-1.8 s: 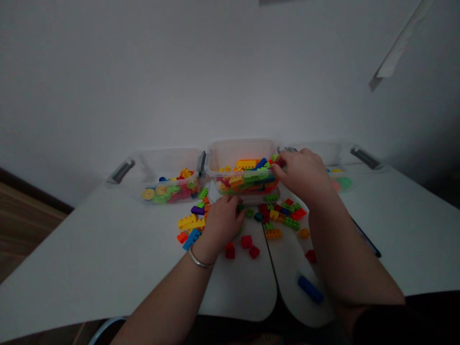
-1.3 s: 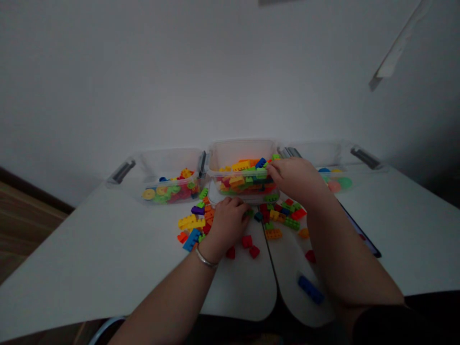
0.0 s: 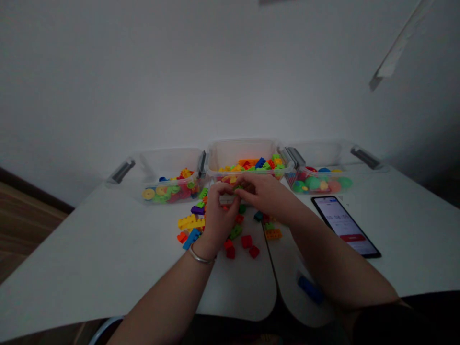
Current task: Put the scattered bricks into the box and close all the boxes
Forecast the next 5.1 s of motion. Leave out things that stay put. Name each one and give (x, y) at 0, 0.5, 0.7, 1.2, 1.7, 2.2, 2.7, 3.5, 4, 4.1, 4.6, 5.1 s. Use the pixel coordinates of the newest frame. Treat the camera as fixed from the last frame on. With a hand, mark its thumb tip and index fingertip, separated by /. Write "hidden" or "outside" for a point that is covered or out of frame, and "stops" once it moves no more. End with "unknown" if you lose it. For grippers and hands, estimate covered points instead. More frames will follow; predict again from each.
small lime green brick: (238, 189) (259, 164) (255, 166) hidden hidden hidden hidden hidden hidden hidden hidden hidden
small dark green brick: hidden hidden hidden (242, 208) (241, 208) (240, 210) (243, 192) (259, 166) (269, 169) hidden hidden hidden
left hand: (235, 196)/(232, 192) (240, 206)/(240, 194) (240, 210)/(241, 200) (242, 213)/(239, 205) (240, 213)/(241, 209) (238, 214)/(240, 208) (243, 196)/(237, 192) (243, 203)/(241, 195) (237, 212)/(231, 209) (238, 212)/(232, 211) (241, 213)/(236, 214) (243, 212)/(239, 213)
right hand: (236, 192)/(232, 189) (261, 166)/(252, 164) (260, 165)/(249, 164) (247, 183)/(249, 177) (248, 175)/(244, 171) (247, 186)/(246, 187) (249, 186)/(244, 188) (265, 169)/(254, 164) (273, 169)/(265, 168) (268, 170)/(263, 172) (257, 181)/(250, 169) (263, 172)/(256, 162)

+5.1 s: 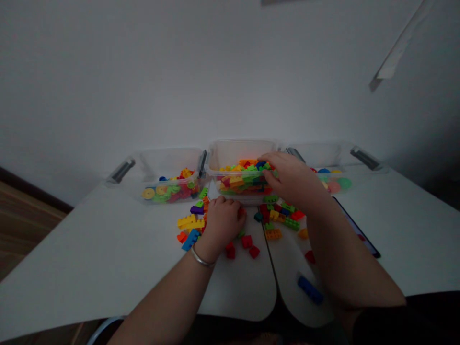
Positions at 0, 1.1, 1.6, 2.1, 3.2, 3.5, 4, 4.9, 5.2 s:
small orange brick: (241, 212) (248, 194) (276, 163) hidden hidden hidden hidden hidden hidden
small teal brick: (259, 217) (259, 217) (259, 217) (259, 217) (251, 210) (245, 199) (247, 192) (273, 161) (271, 166)
left hand: (244, 212)/(241, 213) (245, 193)/(246, 200) (243, 202)/(245, 205) (255, 218)/(262, 212) (247, 213)/(251, 206) (242, 201)/(240, 194) (239, 198)/(233, 187) (247, 206)/(248, 202) (249, 208)/(252, 204)
right hand: (265, 172)/(258, 162) (248, 198)/(243, 194) (272, 165)/(269, 163) (269, 167)/(267, 169) (264, 169)/(257, 166) (253, 180)/(249, 182) (238, 197)/(238, 196) (270, 165)/(263, 157) (267, 170)/(258, 166)

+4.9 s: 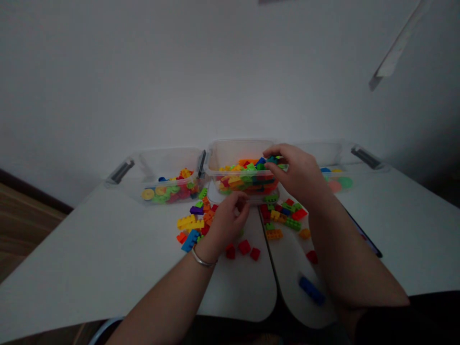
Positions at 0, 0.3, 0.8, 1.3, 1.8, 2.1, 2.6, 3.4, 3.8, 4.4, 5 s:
red square brick: (255, 254) (255, 254) (255, 254) (256, 251) (246, 220) (243, 214) (246, 197) (257, 174) (264, 167) hidden hidden
lime green brick: (239, 234) hidden hidden hidden hidden hidden hidden hidden hidden (241, 215) (242, 214)
left hand: (246, 206)/(248, 201) (248, 207)/(251, 204) (255, 219)/(258, 211) (263, 263)/(263, 236) (251, 224)/(245, 219) (247, 217)/(244, 211) (246, 201)/(241, 192) (244, 200)/(245, 194) (244, 201)/(248, 200) (249, 214)/(251, 209) (244, 225)/(242, 210)
right hand: (269, 164)/(262, 156) (267, 169)/(257, 165) (261, 177)/(262, 173) (263, 177)/(261, 170) (260, 176)/(257, 171) (259, 176)/(254, 170) (245, 191)/(244, 193) (258, 178)/(253, 176) (264, 165)/(256, 164) (259, 170)/(257, 173) (255, 180)/(257, 173)

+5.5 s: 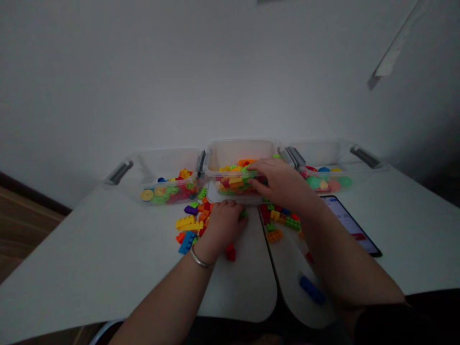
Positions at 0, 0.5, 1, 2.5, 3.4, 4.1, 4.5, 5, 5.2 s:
lime green brick: (242, 215) (245, 193) (244, 196) (264, 173) hidden hidden hidden hidden hidden
left hand: (245, 218)/(243, 213) (246, 197)/(246, 190) (242, 192)/(238, 188) (242, 219)/(236, 214) (247, 220)/(246, 210) (249, 202)/(243, 195) (245, 197)/(235, 188) stops
right hand: (251, 181)/(248, 171) (249, 190)/(231, 187) (241, 200)/(227, 199) (259, 174)/(258, 174) (256, 176)/(250, 167) (251, 186)/(244, 181) (245, 197)/(231, 195) stops

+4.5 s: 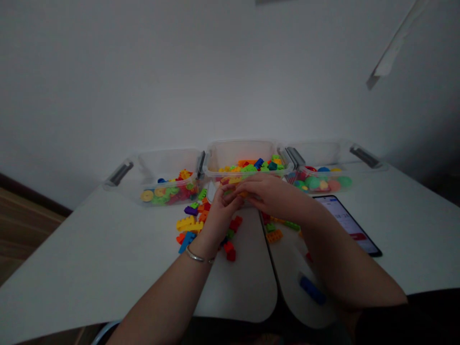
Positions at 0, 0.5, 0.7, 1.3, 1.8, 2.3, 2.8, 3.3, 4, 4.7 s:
red square brick: (236, 223) (236, 223) (236, 223) hidden hidden hidden hidden (241, 213) (240, 211) (239, 209)
small yellow brick: (242, 195) (246, 196) (247, 197) (266, 167) (268, 165) (274, 165) hidden hidden hidden hidden
small red-orange brick: hidden hidden hidden hidden hidden (241, 220) (243, 209) (247, 201) (244, 196) (251, 191)
left hand: (245, 197)/(235, 188) (246, 197)/(238, 188) (244, 195)/(238, 188) (247, 220)/(245, 212) (243, 223)/(241, 214) (243, 222)/(241, 215) (247, 214)/(246, 207) (251, 202)/(243, 196) (249, 197)/(240, 194) (246, 195)/(240, 195)
right hand: (245, 197)/(231, 195) (244, 199)/(233, 199) (246, 198)/(234, 197) (264, 167)/(257, 165) (267, 166)/(263, 165) (268, 164)/(270, 171) (262, 168)/(262, 168) (250, 188)/(243, 186) (244, 205)/(238, 203) (252, 193)/(243, 194)

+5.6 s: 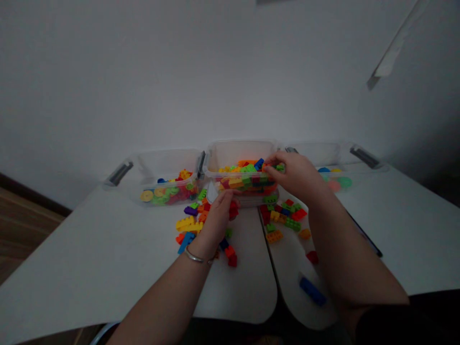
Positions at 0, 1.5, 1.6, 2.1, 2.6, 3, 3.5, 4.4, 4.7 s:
red square brick: (233, 208) hidden hidden (245, 197) (253, 181) (260, 168) (265, 164) (260, 168) (260, 167)
left hand: (236, 188)/(239, 195) (245, 199)/(240, 187) (245, 200)/(240, 187) (245, 198)/(240, 188) (246, 199)/(240, 191) (247, 202)/(243, 196) (246, 201)/(244, 195) (271, 238)/(283, 230) (275, 244)/(278, 239)
right hand: (266, 168)/(265, 167) (240, 200)/(235, 199) (239, 202)/(235, 201) (243, 203)/(238, 200) (251, 186)/(248, 182) (260, 171)/(256, 168) (268, 164)/(262, 163) (256, 175)/(251, 162) (256, 174)/(250, 163)

